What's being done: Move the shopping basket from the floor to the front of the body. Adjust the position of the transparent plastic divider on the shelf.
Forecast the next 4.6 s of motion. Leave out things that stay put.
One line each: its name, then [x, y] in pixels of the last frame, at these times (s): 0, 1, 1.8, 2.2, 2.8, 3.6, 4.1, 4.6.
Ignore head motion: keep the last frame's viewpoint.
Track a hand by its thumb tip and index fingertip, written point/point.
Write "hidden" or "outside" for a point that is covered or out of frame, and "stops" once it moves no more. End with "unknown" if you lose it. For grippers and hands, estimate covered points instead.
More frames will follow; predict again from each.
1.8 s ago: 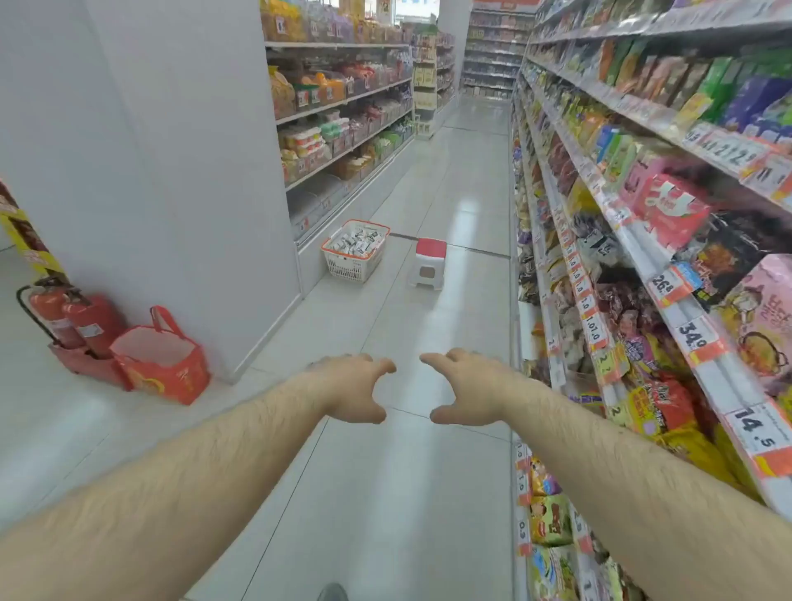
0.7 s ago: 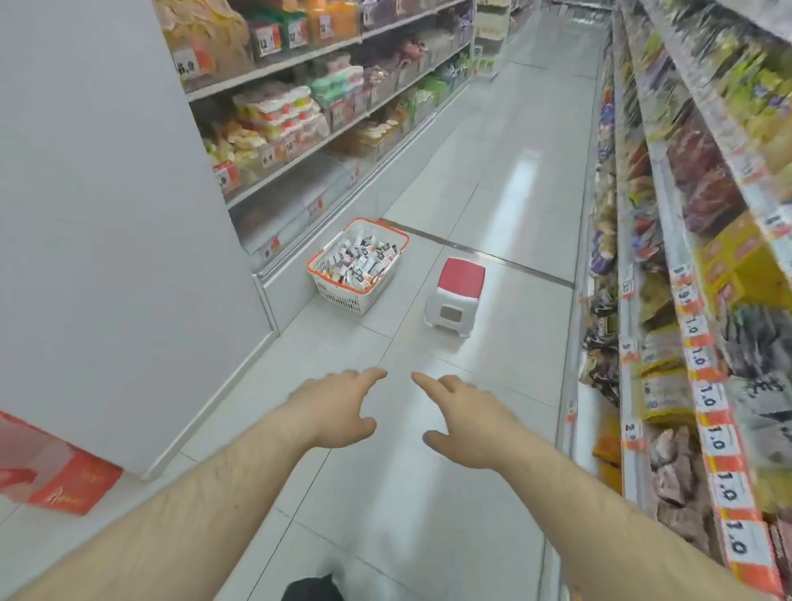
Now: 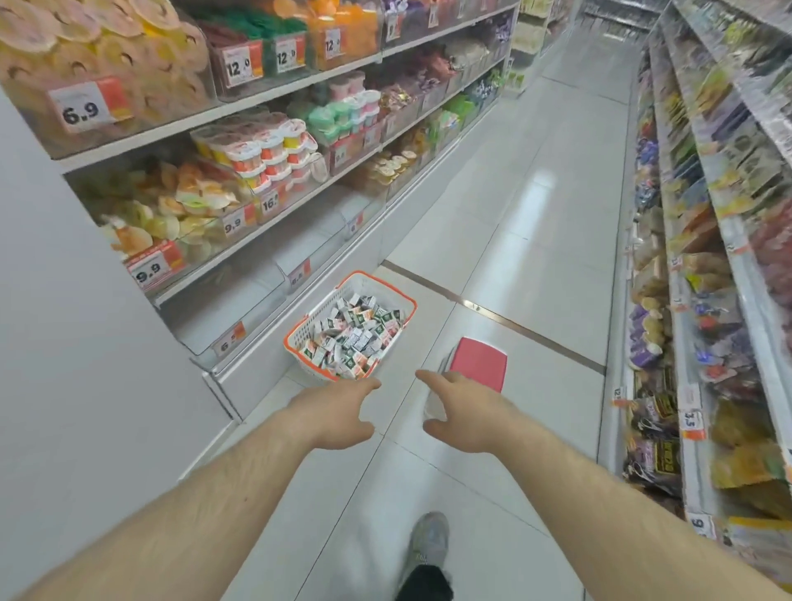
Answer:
transparent plastic divider bin: [297, 244] [297, 244] [297, 244] [297, 244] [297, 244] [300, 243] [313, 243] [323, 248]
left hand: [371, 422]/[382, 376] [351, 245]/[343, 232] [317, 244]/[311, 250] [312, 250]/[310, 256] [332, 239]/[320, 238] [316, 250]/[314, 255] [328, 248]/[327, 253] [352, 243]/[340, 238]
right hand: [424, 416]/[417, 365] [368, 239]/[350, 223] [331, 260]/[314, 245] [320, 257]/[313, 249] [348, 240]/[343, 221] [338, 246]/[333, 234] [345, 236]/[344, 234] [368, 219]/[363, 216]

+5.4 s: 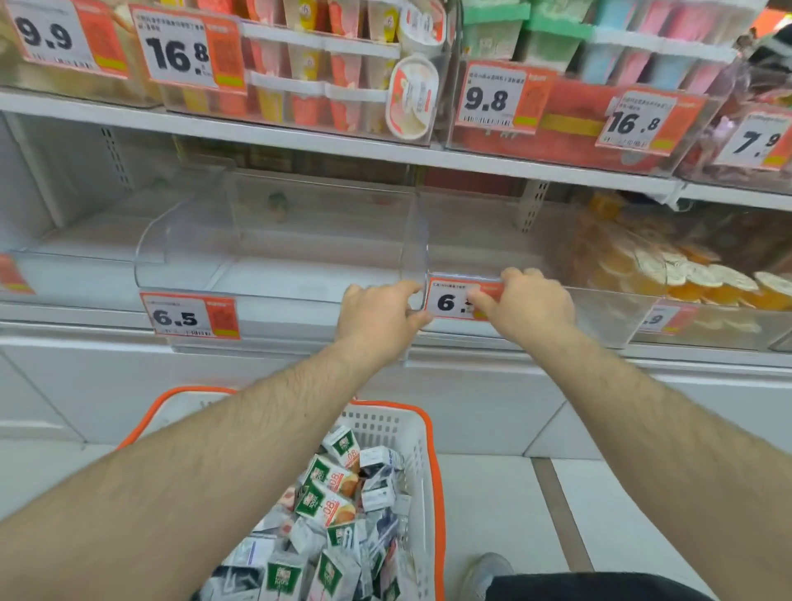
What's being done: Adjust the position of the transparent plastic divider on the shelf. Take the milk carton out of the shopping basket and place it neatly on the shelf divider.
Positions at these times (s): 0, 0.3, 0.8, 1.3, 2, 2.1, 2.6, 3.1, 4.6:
transparent plastic divider bin: [285, 266] [288, 266] [290, 264] [293, 263] [298, 268] [298, 268] [306, 265] [307, 267] [297, 269]
transparent plastic divider bin: [532, 273] [538, 282] stops
transparent plastic divider bin: [80, 242] [80, 242] [80, 242] [80, 242] [80, 242] [80, 242] [88, 236] [80, 260] [86, 244]
left hand: [429, 303]/[418, 282] [429, 304]/[419, 291] [429, 303]/[419, 284] [429, 304]/[419, 287] [119, 289]/[118, 264] [74, 286]/[76, 251] [142, 255]/[145, 260] [131, 295]/[134, 297] [205, 464]/[221, 455]
right hand: [471, 289]/[510, 284] [469, 318]/[507, 319] [470, 318]/[507, 319] [473, 322]/[507, 315] [197, 323]/[213, 283] [173, 311]/[198, 273] [175, 285]/[194, 297] [167, 285]/[188, 298] [230, 542]/[249, 509]

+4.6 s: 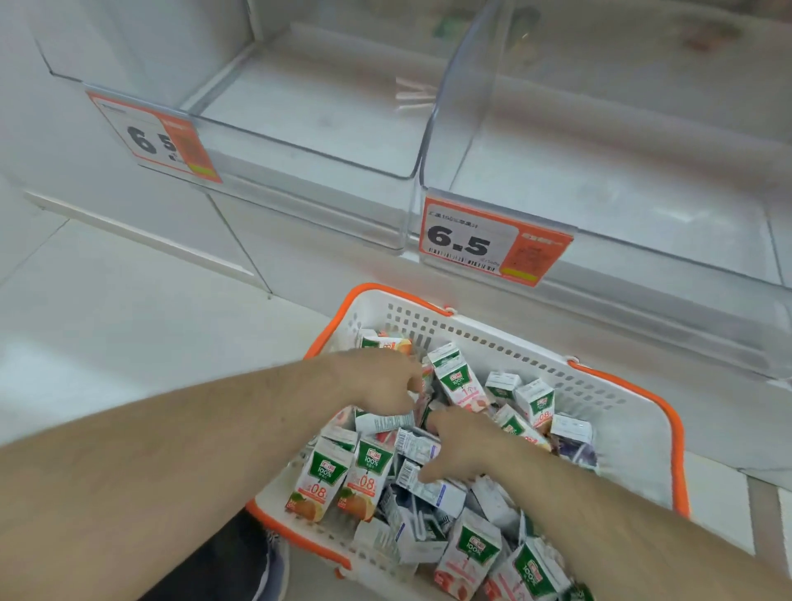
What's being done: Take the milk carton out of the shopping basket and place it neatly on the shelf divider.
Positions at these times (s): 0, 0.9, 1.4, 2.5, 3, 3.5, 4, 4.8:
purple grape drink carton: [429, 415] [719, 442] outside outside outside stops
orange 0.8 drink carton: [518, 473] [518, 473] [518, 473] [518, 473] [518, 473] [508, 460] [492, 464] [562, 455]
orange 0.8 drink carton: hidden hidden hidden hidden hidden hidden [414, 381] [430, 447]
left hand: [410, 397]/[420, 383] [673, 469]/[657, 425] outside outside [706, 406]/[732, 367] [424, 404]/[411, 351] [428, 406]/[407, 349] [396, 522]/[502, 323]
right hand: [419, 474]/[432, 436] [743, 496]/[677, 403] outside outside outside [483, 498]/[516, 421] [473, 507]/[500, 458] [514, 548]/[521, 434]

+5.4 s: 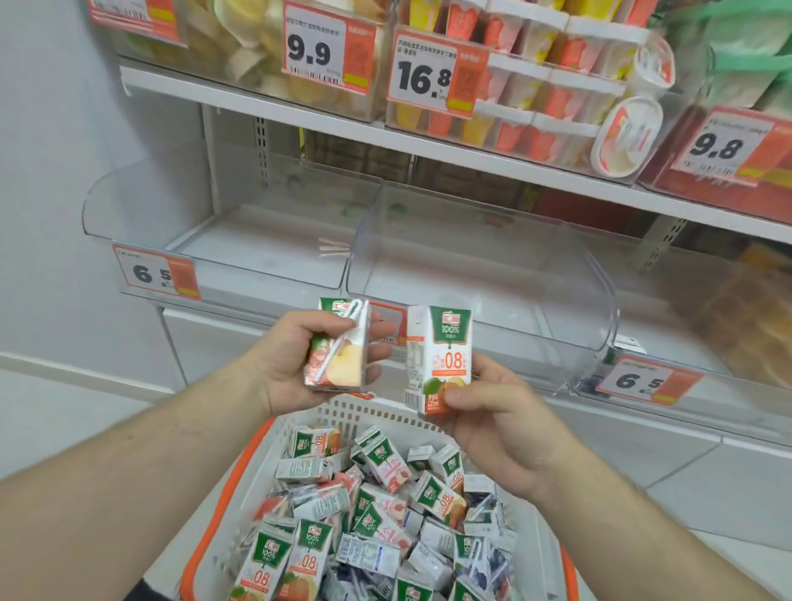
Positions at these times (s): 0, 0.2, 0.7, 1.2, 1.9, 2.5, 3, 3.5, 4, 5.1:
orange 0.8 drink carton: [441, 359] [460, 349] [416, 329] [418, 256] [371, 299] hidden hidden [370, 307] stops
orange 0.8 drink carton: [339, 343] [346, 354] [323, 351] [301, 295] [316, 307] [369, 279] [406, 273] [413, 300] [408, 309] [407, 317]
purple grape drink carton: hidden hidden hidden hidden hidden hidden hidden hidden [354, 544] [377, 501]
left hand: [367, 330]/[391, 326] [347, 353]/[403, 330] [328, 349]/[386, 322] [317, 282]/[316, 265] [336, 299]/[334, 273] [409, 331]/[355, 232] [392, 303]/[380, 273] [350, 295]/[339, 263] [349, 300]/[347, 265] [286, 522]/[298, 490]
right hand: [442, 413]/[414, 359] [456, 343]/[408, 358] [402, 348]/[403, 324] [414, 267]/[429, 250] [367, 291]/[367, 310] [328, 307]/[358, 290] [422, 269]/[406, 262] [416, 313]/[405, 310] [409, 300]/[405, 316] [378, 517]/[385, 514]

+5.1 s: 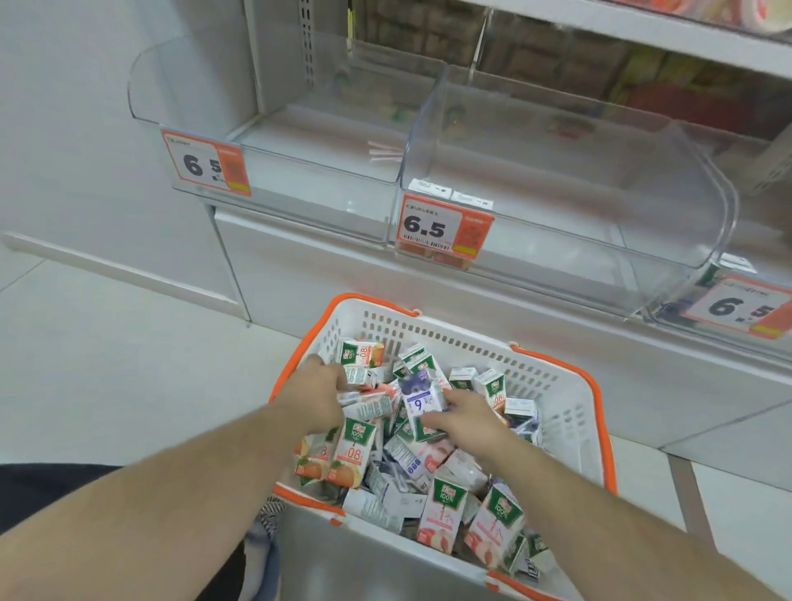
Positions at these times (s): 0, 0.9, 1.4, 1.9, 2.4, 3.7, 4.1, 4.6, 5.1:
purple grape drink carton: [423, 404] [506, 278] [563, 294] [679, 278] outside [757, 302] [766, 298] stops
orange 0.8 drink carton: [353, 378] [401, 337] [441, 392] [537, 376] hidden [579, 353] [585, 318] [586, 294] [561, 228]
left hand: [334, 416]/[345, 391] [475, 292]/[486, 278] [538, 347]/[541, 316] [638, 321]/[634, 310] [647, 315]/[657, 244] [666, 292]/[662, 222] [615, 203]/[613, 241] [591, 343]/[572, 293] [507, 247]/[507, 215]
right hand: [421, 422]/[428, 420] [526, 300]/[505, 258] [566, 278]/[575, 247] [618, 280]/[662, 223] outside [754, 214]/[743, 256] [608, 318]/[613, 280] [577, 320]/[568, 285] [575, 248]/[581, 205]

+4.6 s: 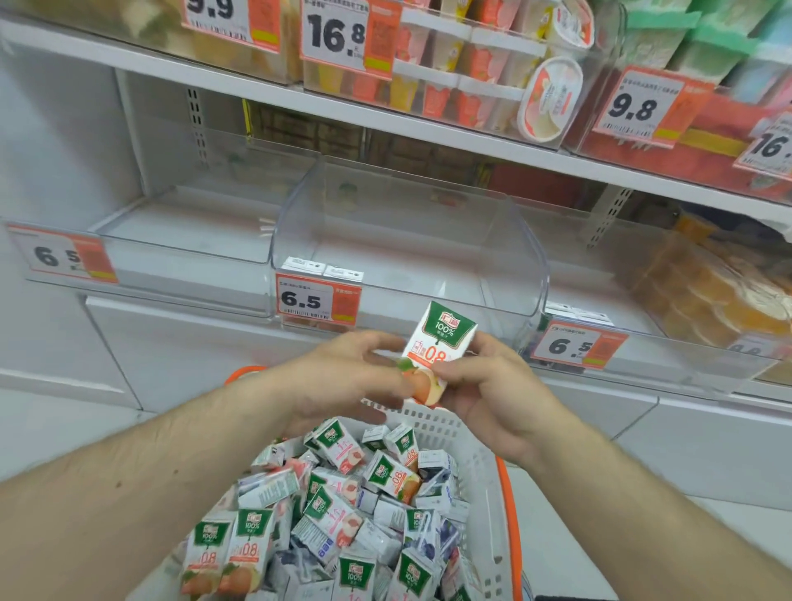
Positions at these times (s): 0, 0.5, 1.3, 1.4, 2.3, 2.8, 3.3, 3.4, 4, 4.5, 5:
orange 0.8 drink carton: [434, 352] [402, 296] [401, 252] [396, 277] [376, 306] stops
purple grape drink carton: hidden hidden hidden hidden [309, 539] [309, 539] [301, 516] [299, 511] [286, 477] [231, 482] [180, 415]
pink peach drink carton: hidden hidden hidden hidden hidden hidden hidden hidden [384, 491] [332, 407] [243, 327]
left hand: [430, 399]/[422, 352] [362, 317]/[360, 289] [292, 269]/[273, 237] [291, 271]/[273, 238] [292, 305]/[287, 254] [318, 496]/[338, 454] outside/[329, 561] outside/[320, 568] [327, 427]/[309, 454] [315, 417]/[307, 424] [237, 354]/[247, 355]
right hand: [428, 377]/[424, 344] [418, 314]/[415, 278] [417, 240]/[408, 234] [408, 270]/[396, 265] [358, 257]/[368, 273] [347, 530]/[376, 499] [359, 532]/[378, 520] [365, 534]/[385, 526] [400, 463]/[408, 488] [348, 355]/[323, 373] [251, 279]/[237, 304]

